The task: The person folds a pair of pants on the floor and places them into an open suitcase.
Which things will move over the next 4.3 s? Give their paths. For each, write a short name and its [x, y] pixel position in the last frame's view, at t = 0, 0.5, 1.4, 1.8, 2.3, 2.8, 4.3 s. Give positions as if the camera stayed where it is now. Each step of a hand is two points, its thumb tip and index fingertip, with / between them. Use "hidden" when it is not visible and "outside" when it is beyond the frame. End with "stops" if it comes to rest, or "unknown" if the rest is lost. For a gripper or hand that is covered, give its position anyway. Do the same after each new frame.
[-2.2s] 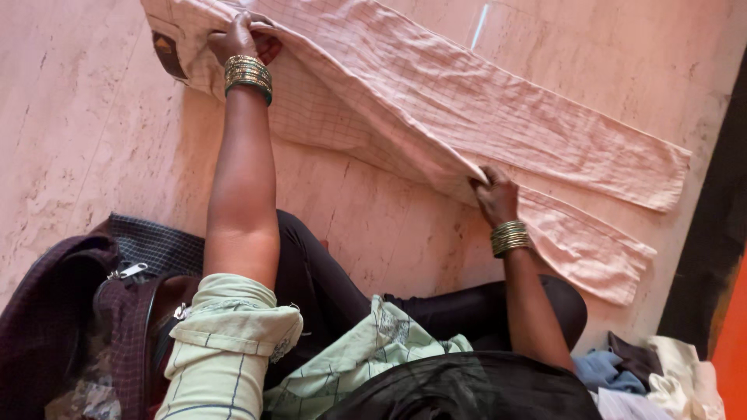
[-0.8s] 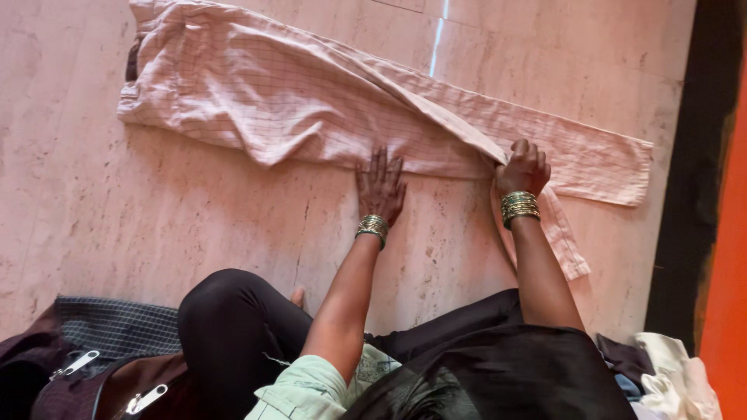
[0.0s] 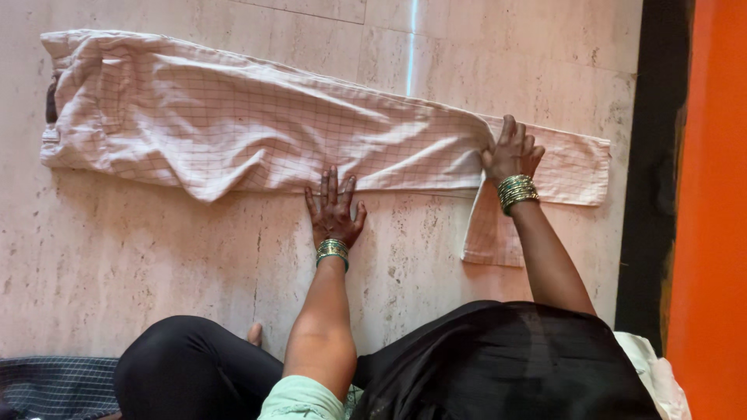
pale pink checked pants: [303, 131] [306, 137] [306, 133] [306, 136] [306, 134] [303, 143] [268, 192]
left hand: [360, 204]/[352, 174] [359, 204]/[350, 175] [358, 204]/[349, 175] [357, 206]/[349, 177] [354, 202]/[345, 177] [344, 201]/[335, 177] [134, 217]/[127, 239]
right hand: [482, 150]/[508, 122] [507, 205]/[516, 189] [590, 171]/[620, 186] [602, 186]/[623, 191] [584, 193]/[597, 201] [594, 227]/[598, 227] [451, 232]/[501, 244]

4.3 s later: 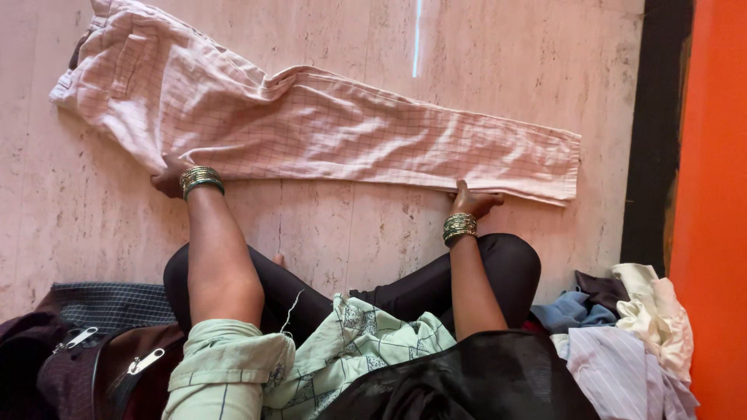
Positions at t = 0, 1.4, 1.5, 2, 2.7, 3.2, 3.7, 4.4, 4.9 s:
left hand: [166, 152]/[160, 174] [380, 152]/[374, 121] [381, 152]/[374, 121] [379, 151]/[373, 120] [380, 150]/[373, 118] [380, 149]/[373, 117] [393, 147]/[383, 117] [312, 119]/[294, 88] [411, 149]/[405, 114]
right hand: [461, 176]/[507, 188] [518, 141]/[552, 132] [531, 146]/[564, 136] [424, 154]/[448, 122] [493, 135]/[531, 119] [546, 145]/[585, 141] [429, 146]/[457, 116] [438, 146]/[458, 116] [439, 146]/[459, 116]

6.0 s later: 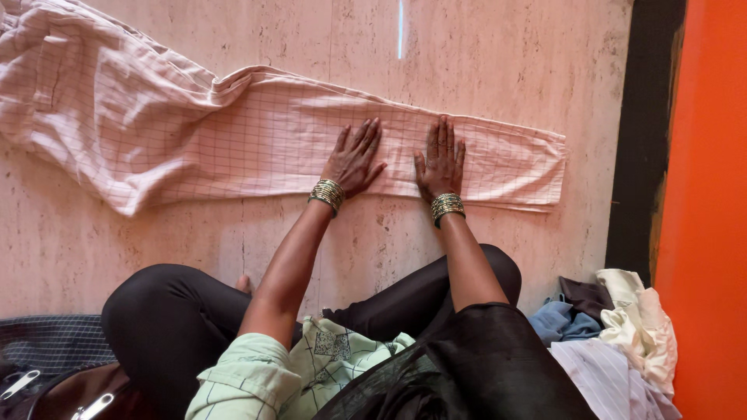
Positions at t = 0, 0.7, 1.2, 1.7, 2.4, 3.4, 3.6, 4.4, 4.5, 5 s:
pale pink checked pants: [263, 134] [263, 134] [263, 134] [263, 134] [262, 137] [226, 141] [230, 144] [253, 138] stops
left hand: [382, 161]/[376, 124] [259, 130]/[241, 97] [263, 133]/[245, 100] [294, 144]/[268, 113] [386, 198]/[384, 171] [377, 165]/[358, 159] [374, 174]/[355, 153] [422, 202]/[418, 168] [422, 201]/[419, 166] [430, 205]/[426, 170]
right hand: [417, 152]/[436, 121] [394, 161]/[418, 126] [351, 193]/[338, 174] [425, 154]/[432, 141] [534, 165]/[540, 165] [388, 151]/[386, 146] [441, 147]/[464, 139] [493, 164]/[507, 168] [495, 164]/[520, 164] [432, 156]/[463, 128]

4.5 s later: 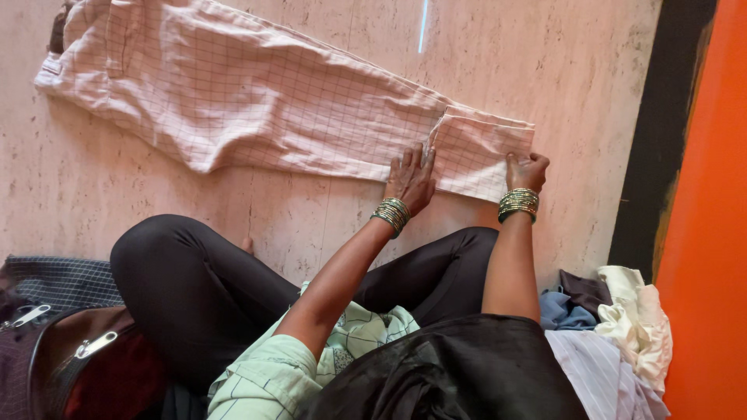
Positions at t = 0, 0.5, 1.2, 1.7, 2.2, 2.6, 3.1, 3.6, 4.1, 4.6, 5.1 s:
pale pink checked pants: [274, 103] [272, 102] [274, 105] [248, 100] [252, 100] [261, 106] [273, 117] [268, 113] stops
left hand: [431, 181]/[431, 145] [439, 185]/[439, 150] [436, 189]/[438, 153] [425, 200]/[410, 181] [390, 174]/[396, 181] [401, 184]/[405, 200] [380, 188]/[376, 199] [362, 183]/[354, 175] [371, 158]/[373, 125] [374, 162]/[364, 123] [371, 164]/[364, 125]
right hand: [507, 151]/[532, 154] [446, 136]/[480, 112] [502, 157]/[521, 168] [378, 94]/[420, 63] [387, 117]/[416, 106] [415, 146]/[442, 143] [431, 167]/[453, 164] [388, 159]/[407, 131] [379, 164]/[385, 133] [413, 153]/[440, 130] [401, 141]/[424, 114]

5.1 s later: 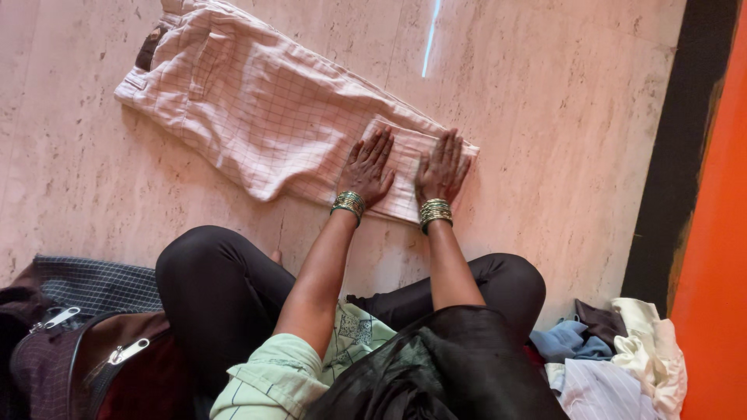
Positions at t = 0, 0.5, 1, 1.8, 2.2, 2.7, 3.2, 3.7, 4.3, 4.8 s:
pale pink checked pants: [298, 114] [298, 114] [298, 114] [351, 148] [348, 142] [348, 142] [342, 141] stops
left hand: [393, 172]/[389, 135] [394, 170]/[391, 134] [384, 171]/[368, 134] [406, 207]/[404, 196] [386, 215]/[407, 217] [383, 212]/[411, 216] [370, 223]/[362, 210] [381, 165]/[384, 130] [380, 163]/[386, 132] [363, 163]/[363, 130]
right hand: [424, 152]/[448, 128] [404, 166]/[435, 148] [432, 170]/[474, 158] [441, 177]/[474, 152] [338, 167]/[383, 143] [340, 178]/[350, 140] [377, 171]/[393, 144] [381, 176]/[402, 153] [392, 174]/[425, 154] [399, 180]/[433, 163]

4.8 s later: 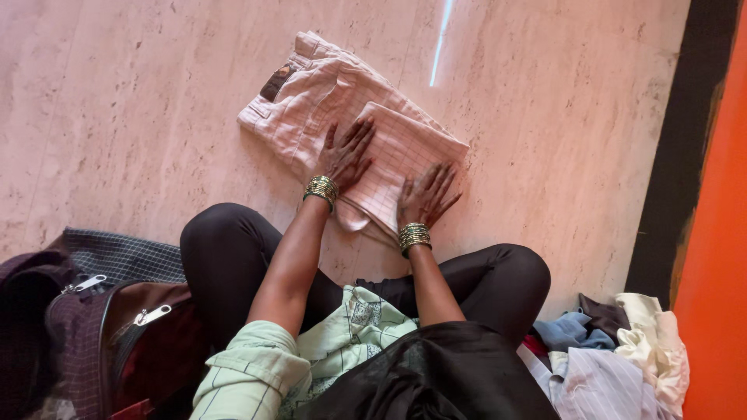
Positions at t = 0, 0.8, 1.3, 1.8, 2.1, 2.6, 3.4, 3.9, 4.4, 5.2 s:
pale pink checked pants: [353, 134] [351, 132] [385, 155] [388, 154] stops
left hand: [369, 155]/[369, 123] [297, 113]/[292, 106] [362, 205]/[371, 196] [369, 200]/[373, 197] [367, 211]/[379, 203] [364, 220]/[373, 210] [394, 152]/[384, 117] [395, 165]/[386, 128] [389, 178]/[384, 147] [397, 184]/[385, 148]
right hand: [404, 172]/[438, 155] [345, 159]/[364, 125] [441, 138]/[438, 129] [432, 125]/[440, 128] [439, 116]/[443, 114] [371, 126]/[418, 101] [388, 121]/[429, 97] [396, 170]/[424, 148] [391, 175]/[415, 148] [390, 109]/[429, 87]

